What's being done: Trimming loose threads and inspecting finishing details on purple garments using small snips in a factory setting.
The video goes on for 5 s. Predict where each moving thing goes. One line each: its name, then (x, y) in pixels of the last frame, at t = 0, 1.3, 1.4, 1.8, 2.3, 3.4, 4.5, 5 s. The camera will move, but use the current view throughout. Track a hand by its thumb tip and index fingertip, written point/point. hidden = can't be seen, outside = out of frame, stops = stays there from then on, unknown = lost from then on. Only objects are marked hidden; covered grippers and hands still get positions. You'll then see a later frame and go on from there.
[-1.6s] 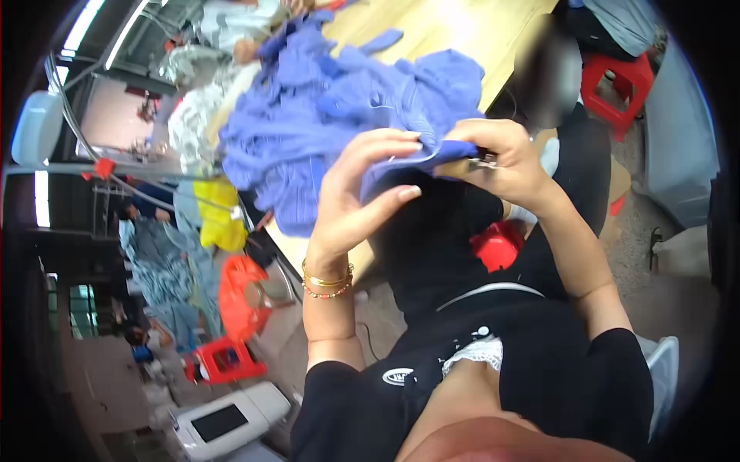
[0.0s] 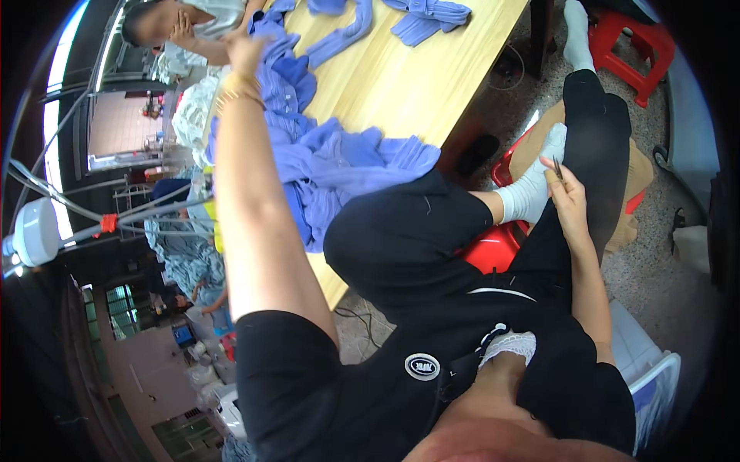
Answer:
small black thread snips: (558, 172) (375, 201) (352, 199) (346, 266) (370, 351) hidden (434, 181) (336, 312)
purple ribbed garment: (353, 162) (224, 318) (235, 319) (308, 307) (280, 284) (303, 282) (328, 296) (319, 294)
purple ribbed garment: (280, 69) (154, 269) (154, 269) hidden hidden hidden hidden hidden
left hand: (167, 60)/(155, 66) (170, 349)/(160, 324) (186, 379)/(172, 343) (266, 390)/(263, 362) (294, 361)/(279, 362) (252, 319)/(240, 322) (332, 315)/(303, 308) (317, 310)/(307, 313)
right hand: (522, 170)/(512, 151) (359, 228)/(337, 193) (333, 230)/(310, 191) (340, 307)/(302, 257) (359, 375)/(306, 346) (668, 73)/(649, 31) (437, 197)/(429, 169) (355, 316)/(316, 306)

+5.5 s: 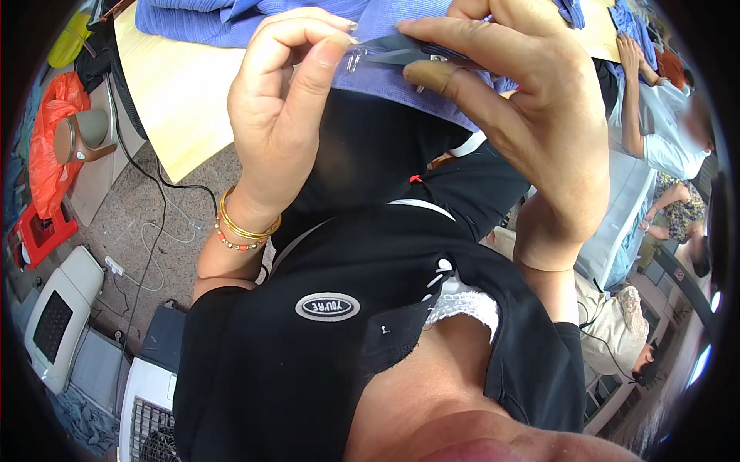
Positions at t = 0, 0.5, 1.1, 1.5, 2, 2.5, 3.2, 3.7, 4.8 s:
small black thread snips: (410, 53) (470, 38) (527, 99) (527, 102) (505, 98) (472, 84) (472, 84) (442, 44) (522, 111)
purple ribbed garment: (399, 35) (405, 50) (444, 60) (445, 55) (441, 47) (419, 41) (406, 44) (384, 34) (452, 61)
left hand: (319, 46)/(332, 38) (315, 45)/(323, 27) (371, 63)/(391, 33) (361, 33)/(366, 24) (357, 31)/(361, 29) (344, 43)/(349, 49) (307, 39)/(319, 43) (285, 9)/(314, 4) (405, 62)/(417, 54)
right hand: (427, 76)/(422, 21) (459, 47)/(462, 5) (504, 111)/(523, 74) (502, 118)/(522, 77) (501, 121)/(517, 68) (480, 107)/(489, 66) (480, 111)/(490, 75) (455, 65)/(459, 30) (511, 126)/(528, 88)

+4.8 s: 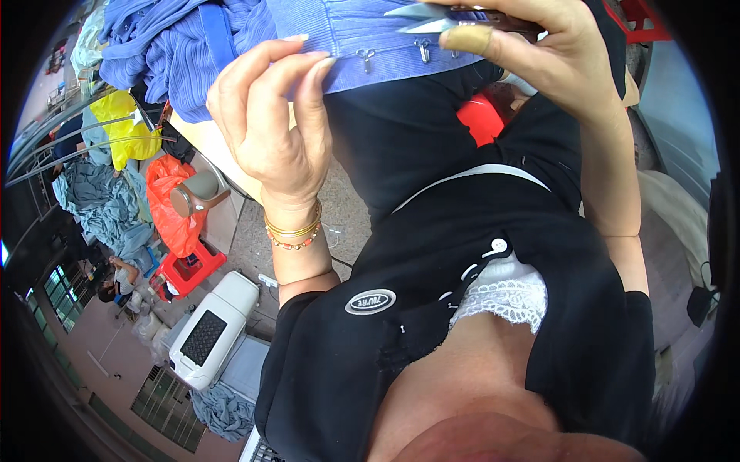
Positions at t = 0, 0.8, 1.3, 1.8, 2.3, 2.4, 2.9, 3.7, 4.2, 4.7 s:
small black thread snips: (451, 18) (432, 44) (425, 43) (394, 47) (486, 28) (506, 27) (463, 33) (478, 35) (473, 48) (391, 64)
purple ribbed garment: (358, 29) (362, 23) (356, 20) (343, 16) (374, 22) (361, 25) (354, 39) (354, 39) (354, 39) (336, 37)
left hand: (326, 60)/(318, 53) (352, 54)/(328, 17) (350, 65)/(341, 55) (348, 60)/(333, 58) (279, 62)/(262, 52) (267, 75)/(259, 71) (305, 87)/(268, 62) (411, 206)/(415, 198) (369, 78)/(347, 45) (305, 70)/(309, 61)
right hand: (453, 43)/outside (444, 65)/(420, 14) (434, 60)/(414, 10) (406, 46)/(395, 12) (480, 31)/outside (466, 43)/outside (451, 61)/(435, 8) (461, 62)/(447, 10) (454, 74)/(443, 24) (414, 77)/(389, 27)

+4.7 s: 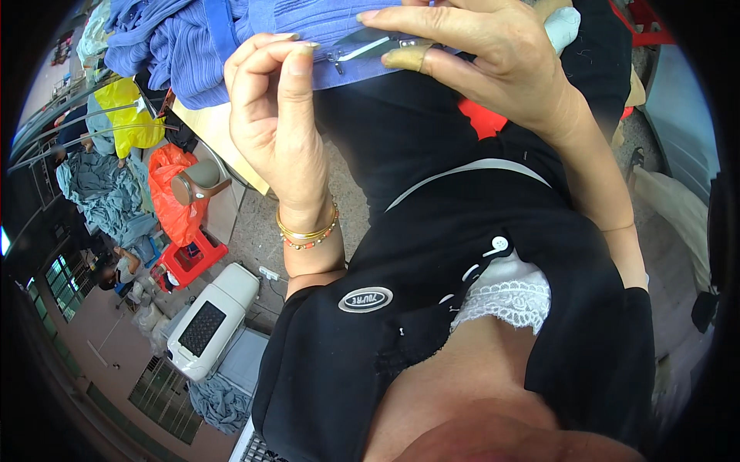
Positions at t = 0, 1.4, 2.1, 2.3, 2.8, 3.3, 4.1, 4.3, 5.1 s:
small black thread snips: (382, 45) (492, 22) (469, 23) (422, 32) (358, 56) (461, 28) (411, 42) (416, 41) (453, 20)
purple ribbed garment: (330, 23) (351, 27) (348, 26) (331, 30) (311, 34) (344, 17) stops
left hand: (298, 54)/(302, 45) (255, 51)/(253, 59) (326, 63)/(309, 50) (325, 74)/(308, 69) (331, 75)/(314, 72) (336, 51)/(303, 26) (333, 54)/(300, 46) (332, 50)/(323, 50) (270, 313)/(295, 254)
right hand: (404, 58)/(378, 9) (482, 42)/(467, 2) (451, 44)/outside (426, 56)/(402, 1) (393, 66)/(368, 28) (452, 54)/(440, 5) (422, 59)/(402, 12) (425, 61)/(406, 12) (439, 45)/outside

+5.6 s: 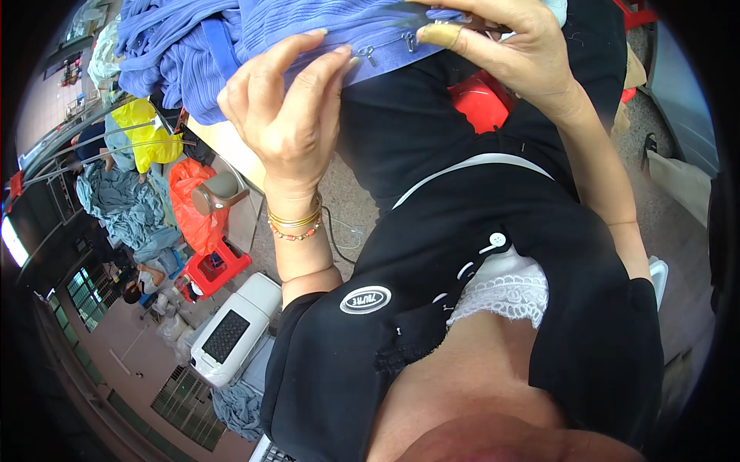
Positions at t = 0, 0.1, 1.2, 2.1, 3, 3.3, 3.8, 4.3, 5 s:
small black thread snips: (445, 16) (428, 31) (347, 62) (454, 3) (471, 14) (464, 23) (473, 18) stops
purple ribbed garment: (335, 21) (334, 18) (305, 35) outside outside stops
left hand: (343, 66)/(343, 49) (344, 64)/(345, 52) (275, 75)/(279, 64) (262, 69)/(282, 58) (244, 89)/(228, 79) (333, 80)/(324, 70) (372, 73)/(351, 41) (362, 73)/(360, 53) (382, 77)/(380, 73)
right hand: (426, 42)/outside (424, 54)/(402, 5) (362, 66)/(340, 34) (427, 21)/(419, 3) (441, 25)/outside (434, 36)/outside (441, 30)/outside (456, 37)/(441, 0) (458, 29)/outside

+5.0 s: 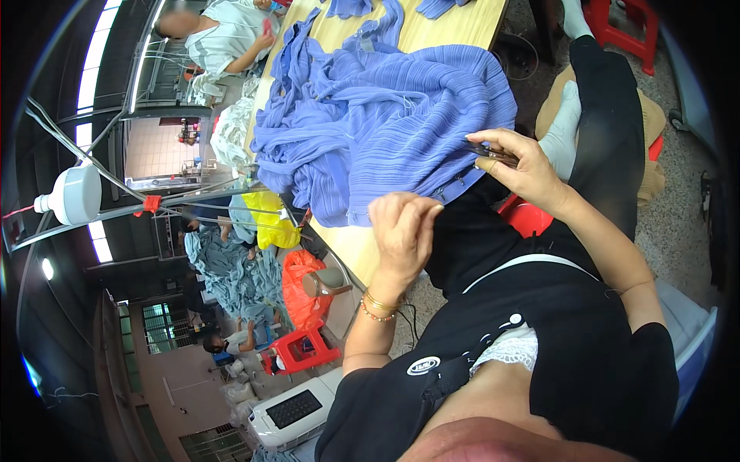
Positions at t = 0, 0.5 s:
left hand: (436, 208)/(433, 207) (469, 212)/(465, 206)

